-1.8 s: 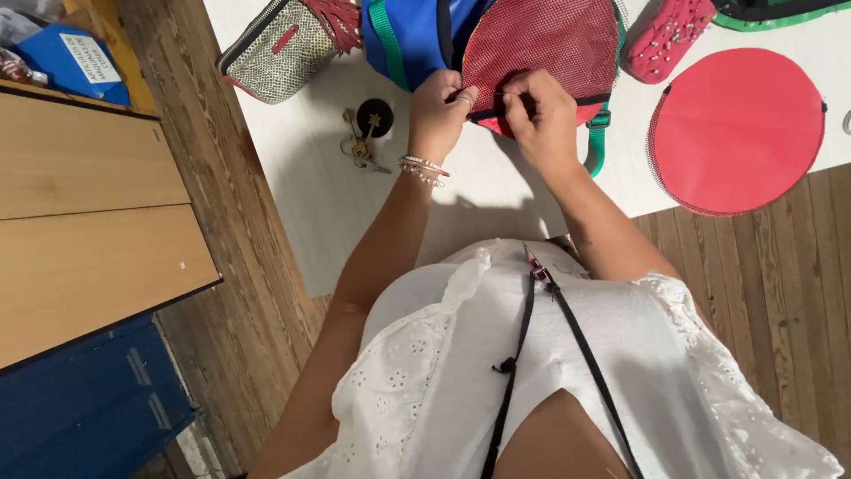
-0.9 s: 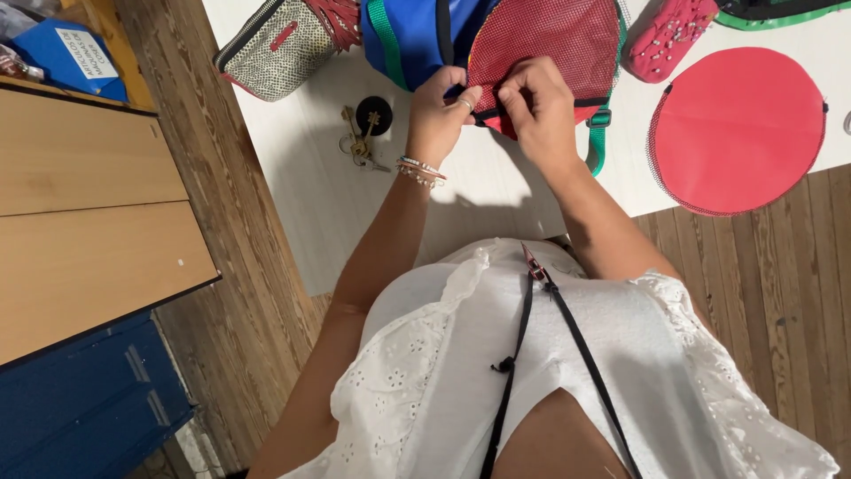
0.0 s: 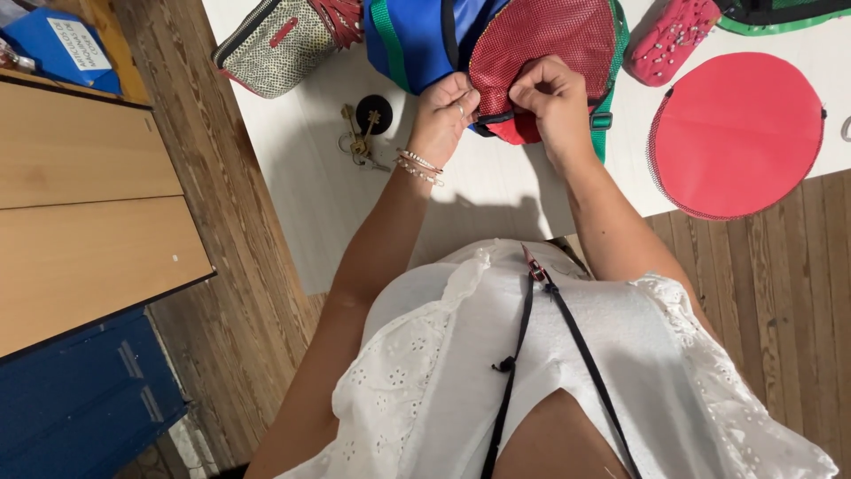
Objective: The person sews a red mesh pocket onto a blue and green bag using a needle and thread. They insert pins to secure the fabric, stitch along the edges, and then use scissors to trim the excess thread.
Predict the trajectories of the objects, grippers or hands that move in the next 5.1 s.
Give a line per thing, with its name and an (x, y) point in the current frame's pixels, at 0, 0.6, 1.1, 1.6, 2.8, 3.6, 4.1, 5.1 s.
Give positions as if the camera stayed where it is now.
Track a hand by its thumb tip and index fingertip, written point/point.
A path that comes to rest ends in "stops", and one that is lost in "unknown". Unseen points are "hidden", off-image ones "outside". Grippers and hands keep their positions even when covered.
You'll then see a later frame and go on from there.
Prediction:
blue and green bag with red mesh pocket: (495, 48) (494, 49) (498, 38) (498, 46) (501, 72) (519, 83) (516, 78) (498, 76)
sewing pin: (507, 93) (501, 93) (505, 84) (505, 91) (503, 117) (502, 140) (514, 134) (496, 141)
left hand: (479, 94)/(474, 99) (481, 95)/(476, 96) (490, 63)/(464, 78) (460, 44)/(449, 72) (508, 90)/(487, 45) (498, 48)/(497, 91) (502, 53)/(493, 91) (478, 159)/(476, 167)
right hand: (511, 91)/(517, 95) (498, 90)/(511, 96) (674, 60)/(670, 63) (673, 53)/(666, 53) (657, 37)/(650, 45) (502, 188)/(502, 188) (577, 92)/(567, 96) (614, 6)/(608, 0)

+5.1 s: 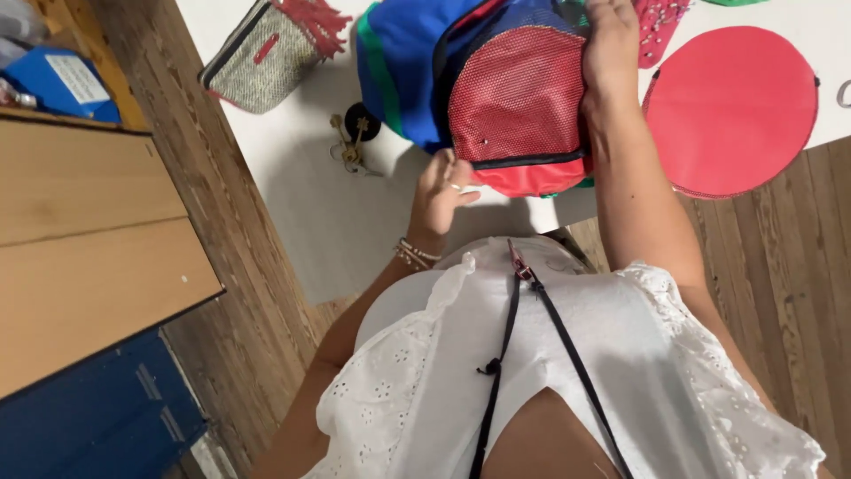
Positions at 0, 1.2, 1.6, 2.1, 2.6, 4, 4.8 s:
blue and green bag with red mesh pocket: (479, 77) (476, 62) (468, 65) (469, 74) (469, 78) (468, 107) (460, 108)
sewing pin: (483, 141) hidden hidden (473, 145) (462, 152) (478, 190) (495, 188)
sewing pin: hidden hidden (511, 114) (508, 98) (494, 82) (506, 138) (500, 138)
left hand: (465, 161)/(465, 168) (512, 149)/(511, 133) (518, 160)/(510, 102) (469, 132)/(448, 79) (457, 69)/(456, 90) (476, 115)/(458, 131) (481, 110)/(460, 125)
right hand: outside outside (523, 108)/(525, 116) (528, 93)/(526, 98) (515, 80)/(514, 83) (528, 143)/(522, 138) (516, 140)/(516, 140)

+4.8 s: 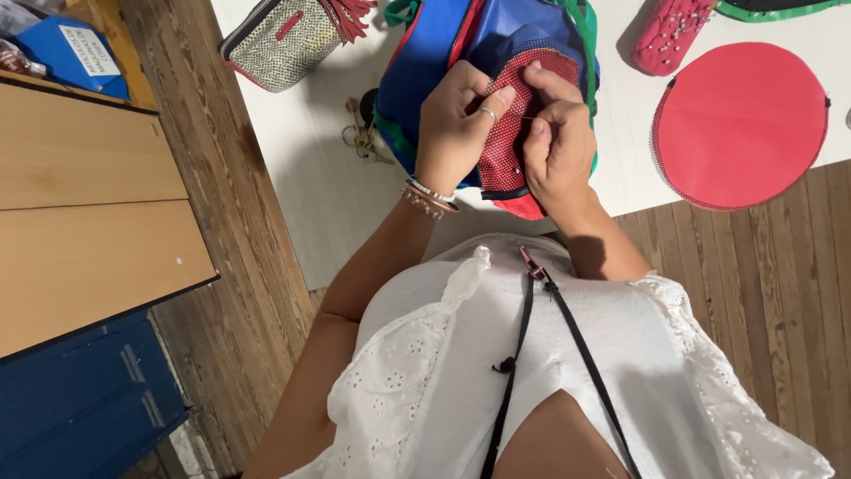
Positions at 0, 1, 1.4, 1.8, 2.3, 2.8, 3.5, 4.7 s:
blue and green bag with red mesh pocket: (488, 87) (483, 89) (484, 90) (487, 90) (491, 90) (491, 86) (498, 95) (511, 69)
sewing pin: (516, 170) (514, 171) (515, 170) (524, 172) (530, 169) (536, 168) (533, 193) hidden
sewing pin: (527, 118) (514, 131) (509, 130) (519, 131) (516, 125) (519, 124) hidden hidden
left hand: (508, 92)/(486, 106) (496, 94)/(516, 92) (493, 94)/(514, 86) (489, 102)/(492, 115) (493, 107)/(506, 111) (488, 105)/(494, 118) (526, 144)/(508, 133) (499, 80)/(500, 90)
right hand: (543, 120)/(542, 122) (529, 132)/(525, 136) (521, 130)/(519, 133) (525, 126)/(526, 131) (516, 125)/(524, 132) (521, 121)/(532, 123) (562, 91)/(573, 63) (565, 45)/(559, 60)

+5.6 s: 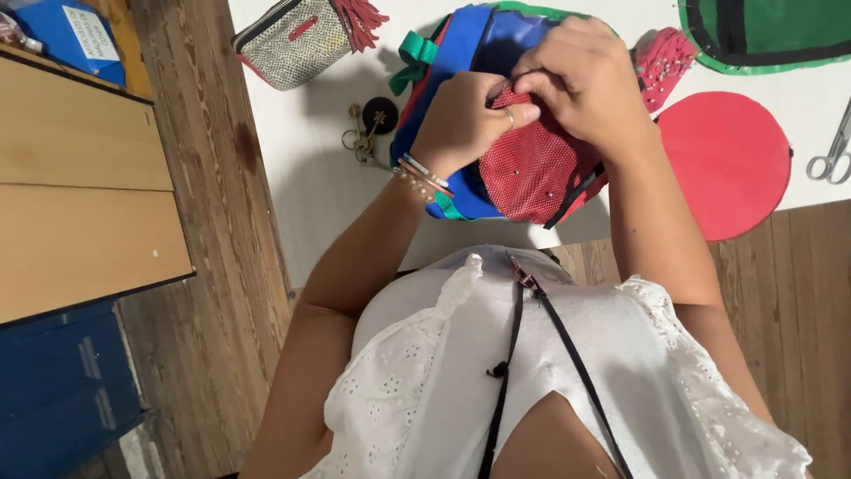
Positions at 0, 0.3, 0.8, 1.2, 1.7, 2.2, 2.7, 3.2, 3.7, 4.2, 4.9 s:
blue and green bag with red mesh pocket: (505, 117) (502, 125) (496, 115) (520, 116) (526, 120) (521, 120) (508, 123) (505, 126) (502, 127) stops
sewing pin: (547, 193) (544, 184) (553, 147) (578, 146) (575, 162) (576, 154) hidden hidden hidden hidden hidden
sewing pin: (515, 174) (513, 162) (510, 146) (533, 146) (529, 157) (531, 153) (539, 161) hidden hidden hidden hidden
sewing pin: hidden hidden hidden hidden hidden hidden (541, 128) (538, 131) (527, 135) (519, 142) (531, 132)
left hand: (537, 108)/(491, 120) (513, 103)/(507, 106) (487, 94)/(480, 86) (502, 106)/(509, 102) (502, 110)/(507, 108) (501, 108)/(507, 106) (502, 118)/(504, 118) (500, 125)/(503, 122) (501, 128)/(503, 120) (500, 130)/(505, 123) (512, 140)/(520, 119)
right hand: (515, 76)/(522, 78) (551, 66)/(558, 29) (667, 94)/(653, 76) (677, 85)/(673, 78) (681, 89)/(668, 89) (746, 67)/(737, 75) (555, 118)/(556, 128) (551, 119)/(555, 131) (538, 122)/(546, 138) (524, 133)/(536, 145) (527, 129)/(540, 142)

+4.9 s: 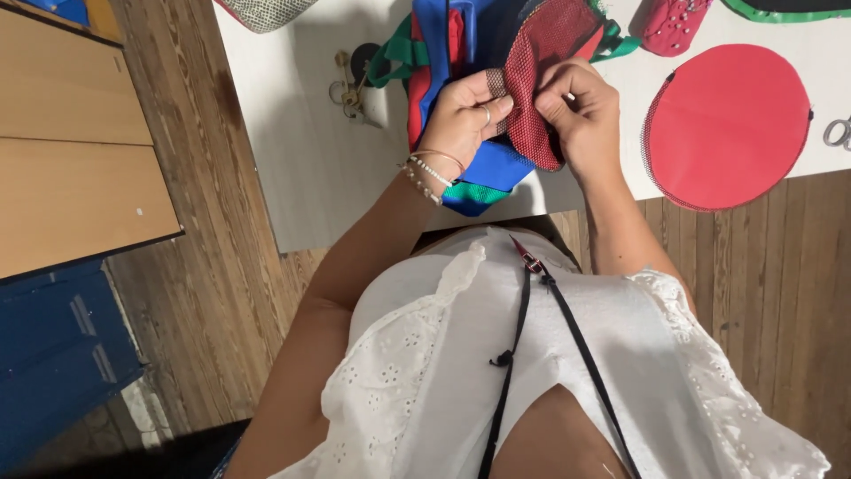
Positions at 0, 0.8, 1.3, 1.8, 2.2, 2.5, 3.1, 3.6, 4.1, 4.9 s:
blue and green bag with red mesh pocket: (497, 87) (498, 109) (498, 109) (498, 109) (522, 107) (554, 6) (543, 37) (549, 46) (563, 65) (567, 80)
sewing pin: hidden hidden hidden hidden hidden hidden hidden (606, 92) (603, 98) outside
left hand: (512, 102)/(523, 78) (422, 302)/(424, 288) (492, 247)/(489, 234) (491, 225)/(489, 214) (566, 94)/(533, 84) outside/(511, 1) (534, 127)/(539, 129) (484, 60)/(476, 44) (465, 26)/(490, 26) (476, 51)/(489, 53)
right hand: (530, 90)/(544, 106) (631, 300)/(647, 324) (608, 260)/(608, 272) (611, 237)/(620, 245) (688, 37)/(687, 29) (699, 28)/(692, 20) (636, 81)/(642, 88) (624, 81)/(627, 79) (617, 82)/(623, 83) outside

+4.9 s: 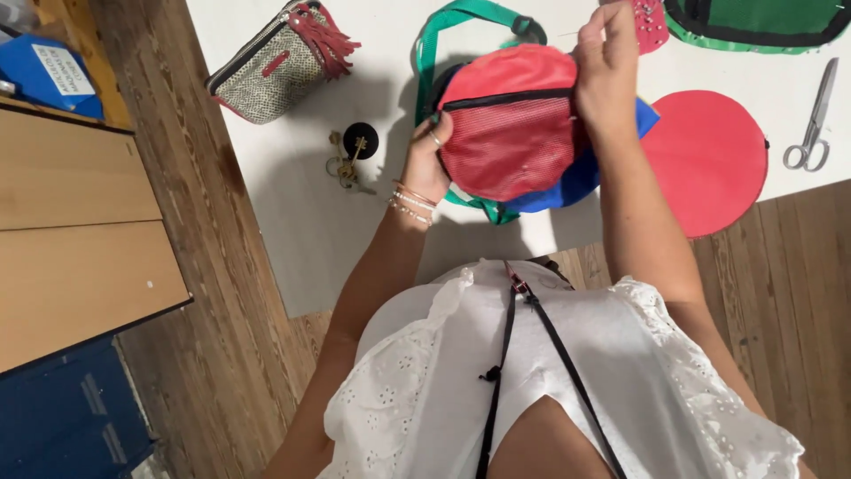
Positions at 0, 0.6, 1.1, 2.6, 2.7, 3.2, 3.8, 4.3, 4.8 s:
sewing pin: (569, 33) hidden hidden (488, 86) (489, 80) (487, 78) (484, 75) (469, 93) (472, 91)
left hand: (450, 112)/(461, 112) (516, 148)/(537, 131) (523, 157)/(499, 91) (449, 93)/(442, 86) (464, 107)/(470, 90) (493, 148)/(497, 107) (498, 150)/(470, 90) (453, 96)/(436, 99) (459, 93)/(442, 96)
right hand: (587, 22)/(590, 38) (569, 27)/(572, 29) (551, 43)/(563, 45) (497, 77)/(502, 89) (499, 73)/(502, 86) (560, 33)/(558, 48) (501, 63)/(508, 71) (478, 88)/(483, 96) (482, 87)/(485, 94)

